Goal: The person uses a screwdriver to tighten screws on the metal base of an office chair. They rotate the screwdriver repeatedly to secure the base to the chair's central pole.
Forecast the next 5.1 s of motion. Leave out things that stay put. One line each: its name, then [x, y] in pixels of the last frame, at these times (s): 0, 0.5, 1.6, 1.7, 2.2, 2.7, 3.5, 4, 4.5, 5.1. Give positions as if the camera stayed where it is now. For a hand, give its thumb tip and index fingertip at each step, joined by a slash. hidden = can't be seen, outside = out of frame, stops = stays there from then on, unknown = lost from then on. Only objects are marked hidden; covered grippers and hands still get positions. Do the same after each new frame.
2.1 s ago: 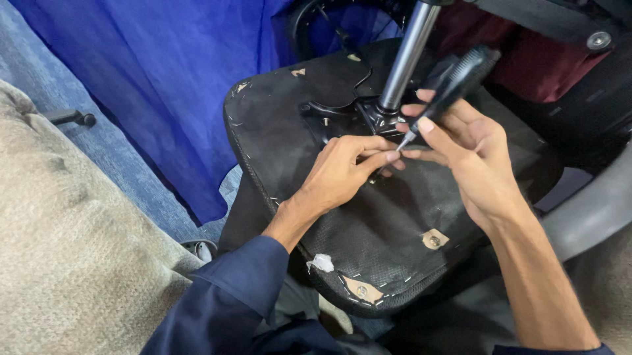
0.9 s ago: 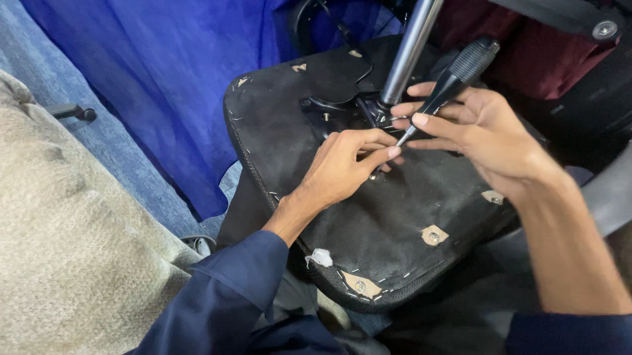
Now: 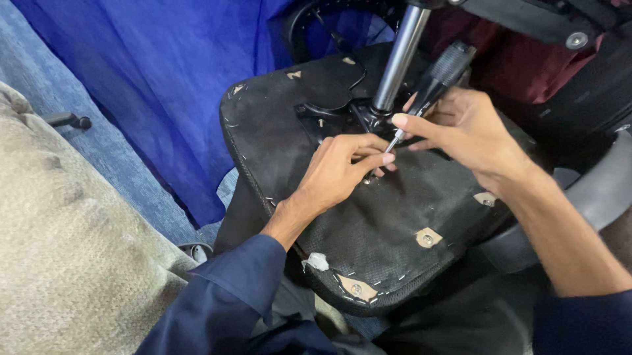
black-handled screwdriver: [431, 91] [426, 89] [431, 92] [424, 90] [424, 91] [420, 90] [437, 101] [452, 106] [488, 129] [474, 168]
left hand: [391, 156]/[394, 153] [391, 156]/[390, 154] [388, 156]/[391, 156] [385, 154]/[390, 151] [386, 152]/[390, 144] [384, 152]/[388, 150] [391, 155]/[381, 136] [375, 184]/[376, 122] [384, 155]/[366, 132] [402, 155]/[416, 153]
right hand: [403, 121]/[404, 112] [396, 124]/[396, 109] [409, 113]/[399, 97] [407, 117]/[398, 93] [412, 114]/[401, 88] [410, 116]/[401, 90] [410, 120]/[420, 105] [429, 112]/[435, 102] [458, 123]/[476, 119] [438, 164]/[463, 149]

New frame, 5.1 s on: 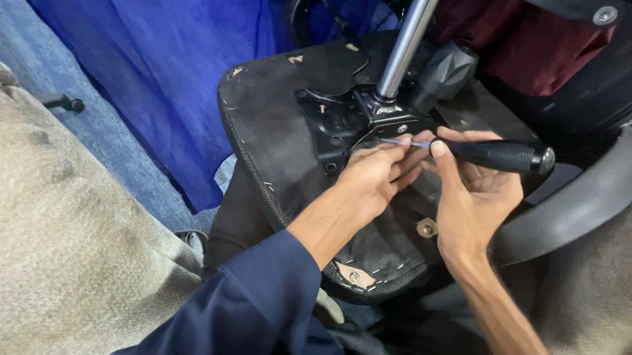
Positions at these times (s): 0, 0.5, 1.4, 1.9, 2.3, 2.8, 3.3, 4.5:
black-handled screwdriver: [476, 152] [470, 151] [480, 145] [493, 120] [496, 123] [498, 125] [498, 126] [495, 143]
left hand: [403, 140]/[416, 137] [404, 129]/[415, 131] [406, 149]/[401, 146] [410, 137]/[414, 121] [409, 141]/[405, 105] [381, 133]/[348, 76] [386, 131]/[364, 83] [381, 97]/[358, 69]
right hand: [439, 147]/[465, 132] [438, 157]/[464, 131] [445, 134]/[472, 107] [449, 112]/[485, 86] [469, 109]/[499, 95] [473, 110]/[501, 99] [475, 109]/[499, 102] [488, 119]/[492, 129]

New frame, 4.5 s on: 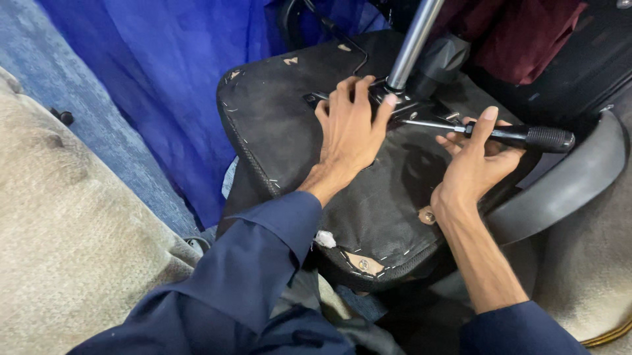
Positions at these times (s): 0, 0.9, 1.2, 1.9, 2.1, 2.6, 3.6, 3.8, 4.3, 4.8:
black-handled screwdriver: [499, 133] [503, 128] [499, 119] [504, 120] [506, 122] [504, 126] [508, 122] stops
left hand: [394, 97]/[369, 72] [428, 128]/[427, 118] [428, 123]/[429, 116] [433, 131]/[435, 111] [430, 126]/[433, 117] [432, 130]/[436, 117] [429, 125]/[439, 117] [438, 128]/[444, 111] [429, 126]/[441, 109] [423, 126]/[438, 115]
right hand: [492, 112]/[494, 121] [475, 107]/[473, 109] [476, 114]/[487, 101] [475, 111]/[490, 105] [473, 112]/[486, 110] [471, 111]/[483, 111] [487, 114]/[501, 101] [478, 111]/[482, 112] [477, 114]/[491, 106] [482, 117]/[501, 104]

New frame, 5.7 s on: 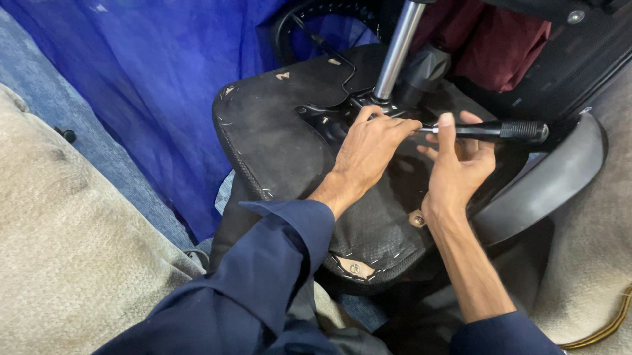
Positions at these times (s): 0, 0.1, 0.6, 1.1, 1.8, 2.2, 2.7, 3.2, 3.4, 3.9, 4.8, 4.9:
right hand: [446, 119]/[462, 113] [452, 123]/[468, 109] [443, 121]/[461, 118] [444, 119]/[456, 122] [448, 119]/[456, 124] [445, 120]/[457, 115] [443, 122]/[458, 112] [447, 126]/[475, 106] [446, 118]/[463, 110] [445, 119]/[462, 109] [450, 115]/[455, 112] [453, 121]/[470, 109]

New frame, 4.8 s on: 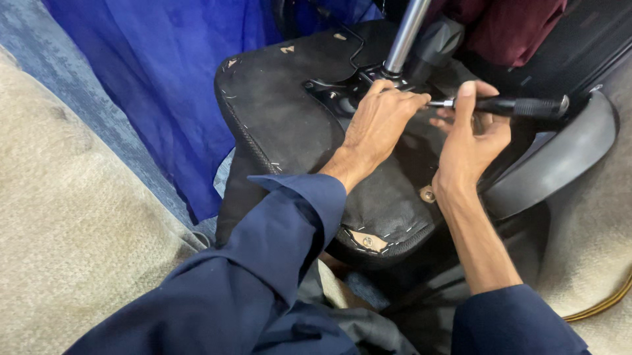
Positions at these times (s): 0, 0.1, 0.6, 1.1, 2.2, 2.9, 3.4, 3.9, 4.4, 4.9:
black-handled screwdriver: [494, 105] [496, 98] [495, 103] [493, 100] [492, 97] [494, 92] [492, 99] stops
right hand: [468, 88]/[471, 85] [471, 93]/[488, 81] [471, 92]/[482, 84] [461, 90]/[479, 95] [454, 96]/[488, 78] [459, 94]/[481, 79] [460, 94]/[483, 78] [469, 94]/[485, 83] [463, 96]/[488, 80] [457, 101]/[488, 84]

